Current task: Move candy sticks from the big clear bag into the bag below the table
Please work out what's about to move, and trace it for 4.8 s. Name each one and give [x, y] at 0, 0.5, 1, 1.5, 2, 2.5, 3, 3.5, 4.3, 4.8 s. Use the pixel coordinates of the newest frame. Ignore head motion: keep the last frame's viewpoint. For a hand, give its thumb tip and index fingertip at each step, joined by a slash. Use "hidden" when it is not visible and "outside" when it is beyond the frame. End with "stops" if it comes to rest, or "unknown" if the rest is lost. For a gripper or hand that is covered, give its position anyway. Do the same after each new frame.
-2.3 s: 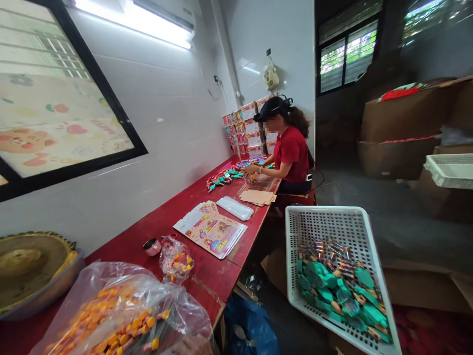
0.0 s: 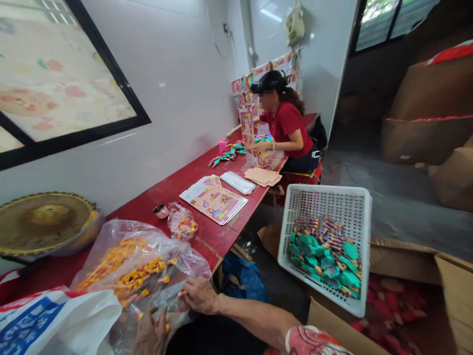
bunch of pink candy sticks with yellow caps: [165, 324] [148, 329] [153, 329] [147, 328] [149, 331] [163, 322] [150, 324] hidden hidden hidden
left hand: [159, 310]/[157, 310] [139, 313]/[140, 323] [151, 314]/[148, 322] [143, 313]/[140, 326] [152, 321]/[149, 322] [157, 309]/[138, 306] [158, 317]/[153, 304] outside outside outside
right hand: [179, 296]/[183, 294] [166, 288]/[162, 282] [156, 308]/[153, 306] [157, 308]/[155, 305] [160, 303]/[158, 306] [165, 289]/[165, 286] [158, 298]/[161, 294] [154, 325]/[157, 326] [155, 316]/[155, 317] [157, 315]/[153, 320]

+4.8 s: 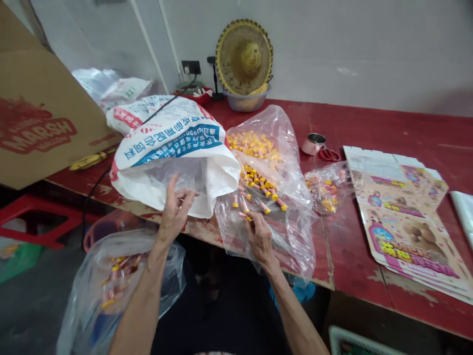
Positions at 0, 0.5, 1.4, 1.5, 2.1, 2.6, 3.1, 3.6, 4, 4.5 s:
bunch of pink candy sticks with yellow caps: hidden hidden hidden hidden [231, 208] [244, 217] [234, 216] [233, 214] [235, 216] [242, 210]
small clear plastic pouch: [185, 195] [225, 210] hidden hidden hidden hidden hidden hidden hidden hidden
left hand: [195, 195]/[184, 175] [233, 207]/[223, 198] [245, 223]/[242, 220] [247, 223]/[244, 219] [241, 211]/[232, 209] [248, 219]/[238, 215] [239, 216]/[234, 215] [239, 213]/[233, 213] [237, 212]/[232, 211] [246, 199]/[244, 194]
right hand: [246, 219]/[241, 216] [241, 218]/[239, 220] [265, 215]/[264, 203] [263, 214]/[262, 202] [265, 217]/[260, 215] [254, 211]/[250, 216] [264, 224]/[256, 223] [258, 225]/[251, 223] stops

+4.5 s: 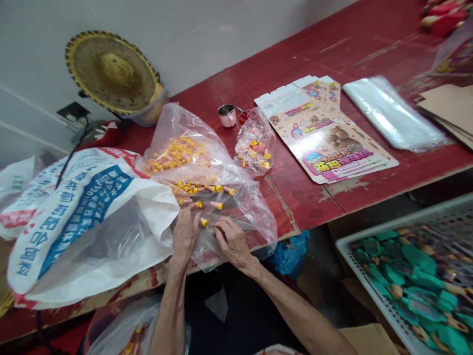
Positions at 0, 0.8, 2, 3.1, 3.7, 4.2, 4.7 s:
bunch of pink candy sticks with yellow caps: [201, 222] [203, 225] [216, 221] [208, 223] [179, 260] hidden hidden
left hand: [197, 210]/[195, 206] [202, 224]/[197, 222] [213, 218]/[212, 219] [211, 221]/[212, 223] [165, 237]/[174, 250] [199, 219]/[200, 220] [202, 216]/[201, 220]
right hand: [218, 226]/[211, 229] [220, 228]/[211, 216] [224, 226]/[214, 214] [230, 224]/[222, 213] [195, 228]/[189, 222] [215, 208]/[208, 206] [213, 206]/[209, 203]

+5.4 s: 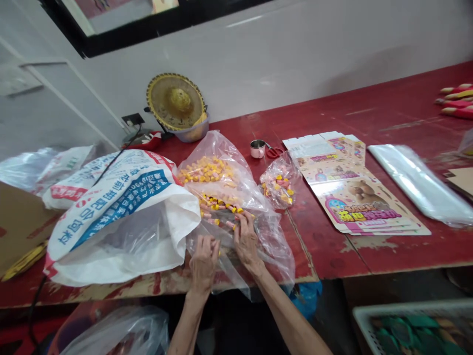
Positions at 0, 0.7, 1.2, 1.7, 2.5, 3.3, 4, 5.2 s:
bunch of pink candy sticks with yellow caps: [217, 251] [217, 249] [222, 253] [212, 250] [214, 269] [212, 247] [208, 249] [208, 251]
left hand: [215, 235]/[213, 241] [219, 237]/[218, 233] [218, 234]/[214, 233] [204, 231]/[205, 231] [215, 238]/[218, 237] [211, 243]/[207, 242] [201, 233]/[198, 231] [203, 228]/[207, 229]
right hand: [239, 223]/[233, 213] [240, 222]/[232, 212] [239, 223]/[231, 218] [238, 222]/[232, 212] [224, 247]/[215, 232] [235, 235]/[227, 227] unknown

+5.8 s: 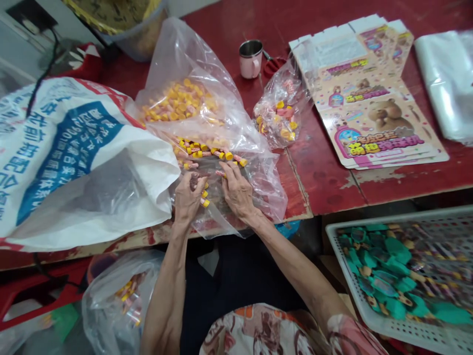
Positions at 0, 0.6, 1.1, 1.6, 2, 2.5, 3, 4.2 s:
bunch of pink candy sticks with yellow caps: [203, 198] [201, 199] [202, 206] [213, 198] [171, 258] [105, 353] [119, 332] [119, 332]
left hand: [203, 177]/[199, 179] [195, 179]/[185, 173] [200, 188]/[192, 178] [210, 170]/[204, 157] [202, 212]/[206, 196] [114, 288]/[113, 274] [193, 194]/[191, 183] [196, 198]/[193, 198]
right hand: [225, 177]/[217, 162] [227, 176]/[220, 163] [229, 177]/[223, 170] [228, 178]/[225, 172] [228, 178]/[225, 171] [222, 181]/[216, 177] [219, 185]/[210, 178] [216, 187]/[219, 195]

